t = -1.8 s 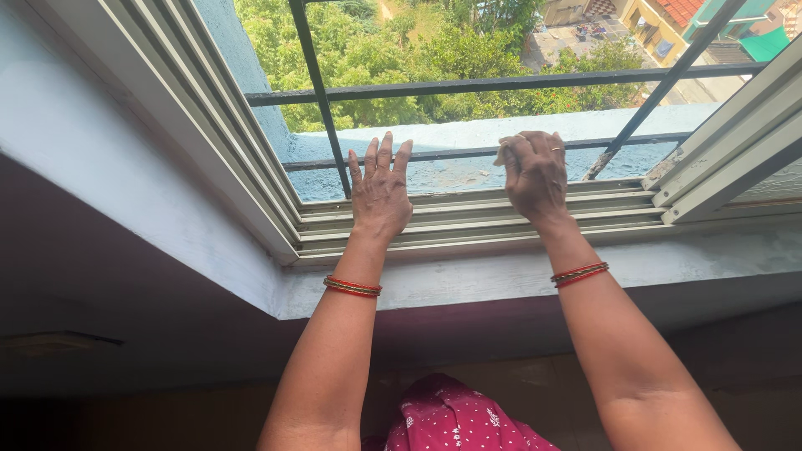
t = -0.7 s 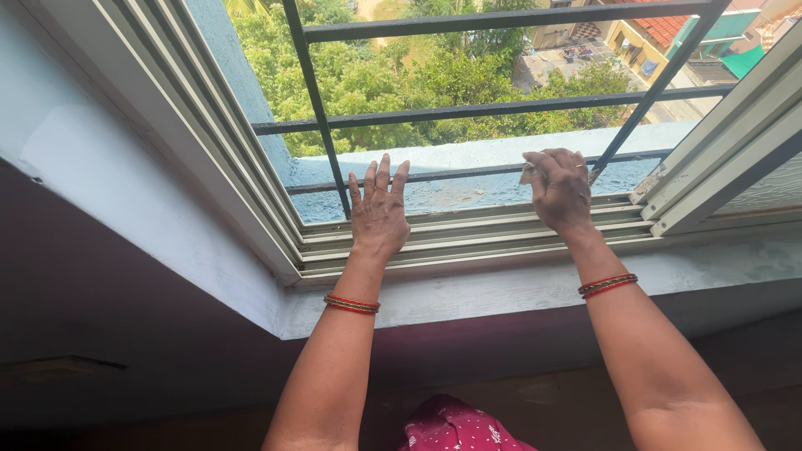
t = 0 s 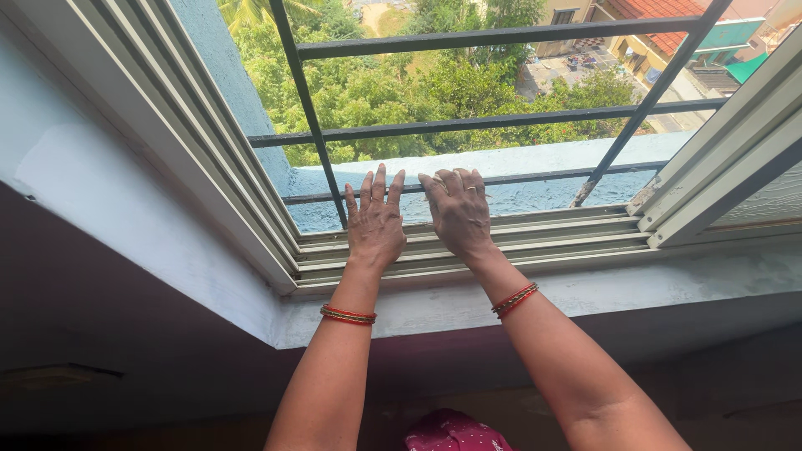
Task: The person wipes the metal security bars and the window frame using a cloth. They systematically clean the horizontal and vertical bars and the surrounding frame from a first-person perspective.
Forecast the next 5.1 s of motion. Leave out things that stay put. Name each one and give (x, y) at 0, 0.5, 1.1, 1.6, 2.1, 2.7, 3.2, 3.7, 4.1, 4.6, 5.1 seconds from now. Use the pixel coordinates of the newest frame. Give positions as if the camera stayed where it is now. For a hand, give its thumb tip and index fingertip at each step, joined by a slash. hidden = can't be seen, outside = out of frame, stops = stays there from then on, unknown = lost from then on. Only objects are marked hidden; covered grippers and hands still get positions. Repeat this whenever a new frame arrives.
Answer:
small beige cleaning cloth: (441, 182) (543, 188) (625, 126) (600, 231) (616, 177) (604, 221) (567, 244) (537, 248) (548, 231) (399, 239) (450, 233)
left hand: (392, 221)/(401, 173) (397, 219)/(392, 172) (566, 201)/(579, 151) (559, 221)/(580, 173) (554, 226)/(577, 177) (566, 245)/(565, 216) (511, 242)/(510, 217) (447, 270)/(441, 238) (391, 277)/(366, 233) (388, 264)/(360, 223) (405, 283)/(347, 222)
right hand: (430, 194)/(425, 173) (547, 188)/(538, 163) (620, 129)/(642, 97) (597, 215)/(594, 201) (603, 195)/(606, 165) (582, 234)/(589, 209) (563, 239)/(584, 209) (548, 247)/(539, 217) (509, 238)/(531, 220) (410, 251)/(401, 223) (430, 250)/(446, 219)

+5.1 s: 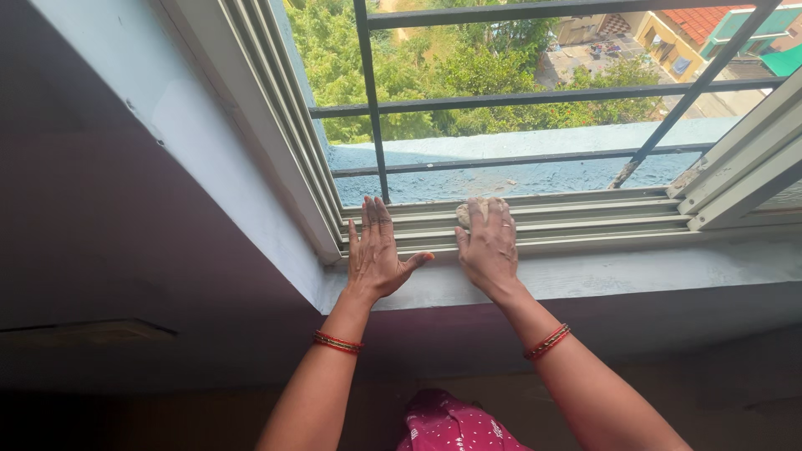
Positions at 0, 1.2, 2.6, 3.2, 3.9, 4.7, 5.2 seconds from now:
small beige cleaning cloth: (479, 212) hidden (352, 152) outside outside outside outside
left hand: (433, 259)/(377, 198) (403, 253)/(362, 187) (309, 164)/(304, 97) (303, 133)/(287, 57) (289, 35)/outside (254, 47)/outside (244, 29)/outside
right hand: (457, 228)/(474, 198) (349, 250)/(347, 225) (360, 167)/(349, 152) (325, 60)/(296, 19) outside outside outside

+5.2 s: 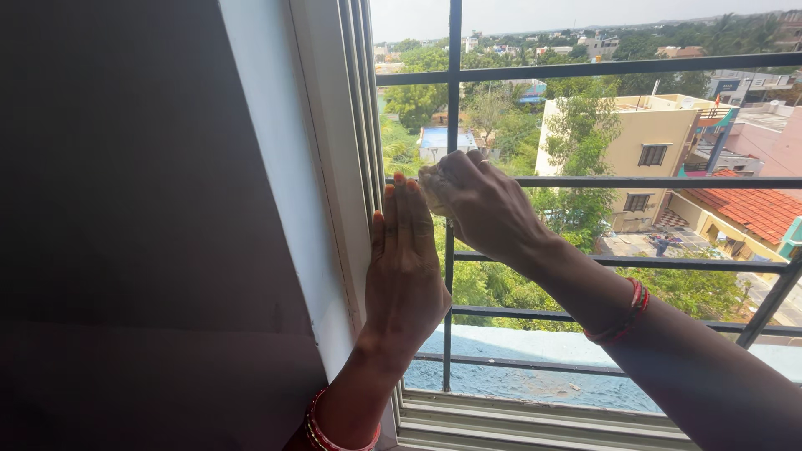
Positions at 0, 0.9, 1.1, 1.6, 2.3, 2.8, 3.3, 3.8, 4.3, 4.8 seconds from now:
small beige cleaning cloth: (435, 189) outside (439, 81) (498, 66) (680, 44) outside outside outside outside outside
left hand: (415, 253)/(409, 184) (426, 226)/(420, 155) (427, 225)/(419, 152) (424, 225)/(416, 152) (569, 148)/(605, 59) (605, 106)/(637, 47) (763, 105)/outside outside outside outside
right hand: (432, 188)/(418, 161) outside (438, 74)/(432, 58) (472, 95)/(493, 73) (684, 57)/(672, 38) outside outside outside outside outside

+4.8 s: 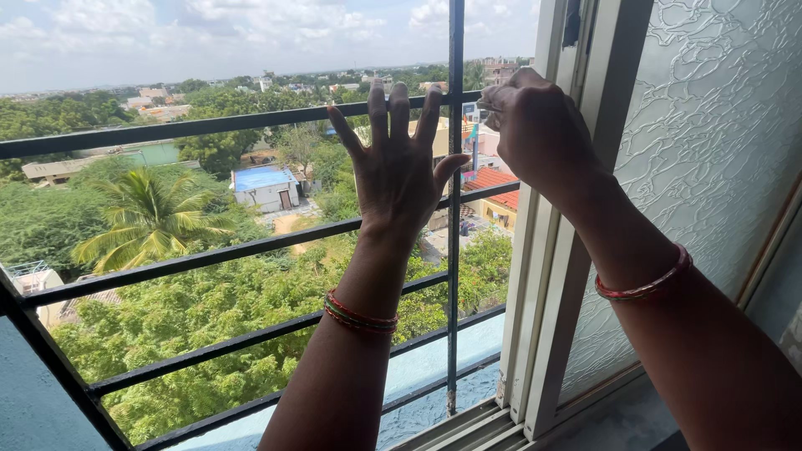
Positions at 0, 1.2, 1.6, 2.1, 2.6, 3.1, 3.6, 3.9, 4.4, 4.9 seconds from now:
small beige cleaning cloth: (493, 110) (536, 156) (553, 122) (566, 72) (589, 273) (574, 246) (584, 248) (582, 318) (541, 298) (543, 403)
left hand: (471, 155)/(432, 82) (544, 226)/(481, 133) (532, 225)/(494, 148) (548, 227)/(496, 153) (523, 308)/(509, 235) (508, 329)/(490, 259) (501, 368)/(488, 299) (504, 385)/(497, 317) (510, 428)/(487, 356) outside/(483, 384)
right hand: (499, 98)/(483, 79) (540, 163)/(528, 146) (549, 159)/(560, 105) (569, 92)/(574, 47) (537, 284)/(536, 256) (546, 273)/(548, 272) (551, 268)/(553, 270) (550, 343)/(554, 340) (527, 322)/(521, 303) (521, 427)/(514, 391)

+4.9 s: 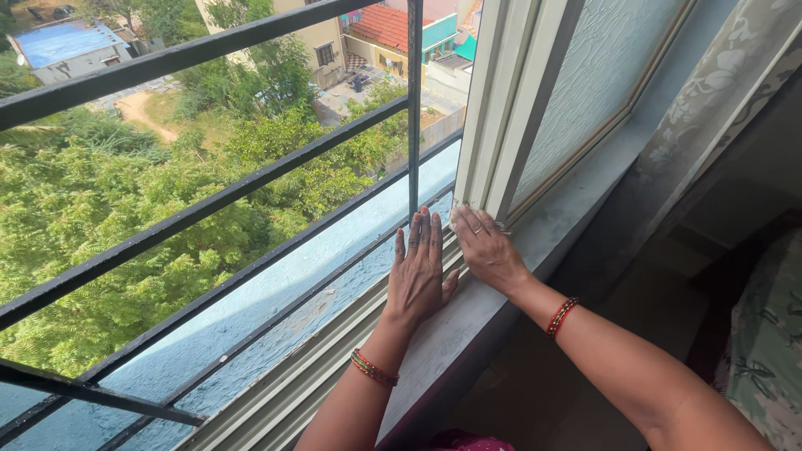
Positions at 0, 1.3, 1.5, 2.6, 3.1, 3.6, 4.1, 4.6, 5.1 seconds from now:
small beige cleaning cloth: (482, 220) (421, 188) (420, 86) outside outside outside outside outside outside
left hand: (458, 272)/(432, 215) (405, 227)/(380, 157) (404, 210)/(378, 134) (329, 62)/outside outside outside outside outside outside
right hand: (466, 244)/(457, 217) (429, 178)/(409, 168) (425, 110)/(407, 67) outside outside outside outside outside outside

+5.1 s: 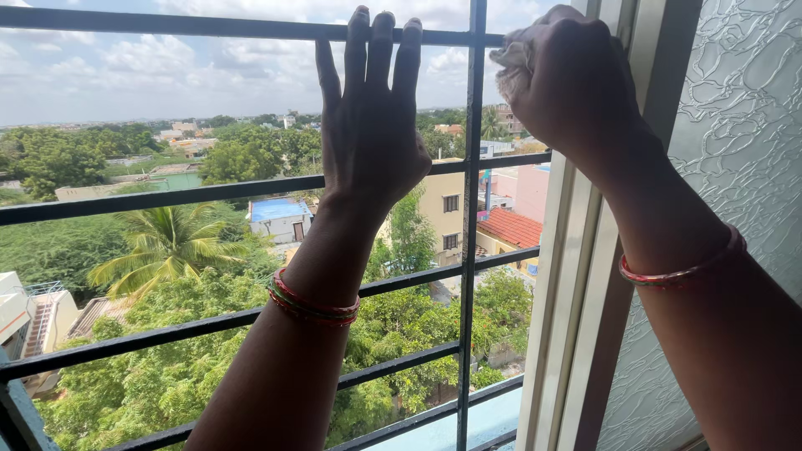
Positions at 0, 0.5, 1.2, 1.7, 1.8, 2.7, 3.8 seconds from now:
small beige cleaning cloth: (513, 66) (460, 15) (374, 39) (225, 29) (191, 27) outside hidden
left hand: (392, 119)/(404, 17) (389, 117)/(397, 9) (250, 119)/outside outside outside outside outside
right hand: (506, 64)/(504, 46) (470, 16)/outside (384, 48)/(373, 22) (275, 56)/(316, 62) (227, 37)/(256, 46) outside outside

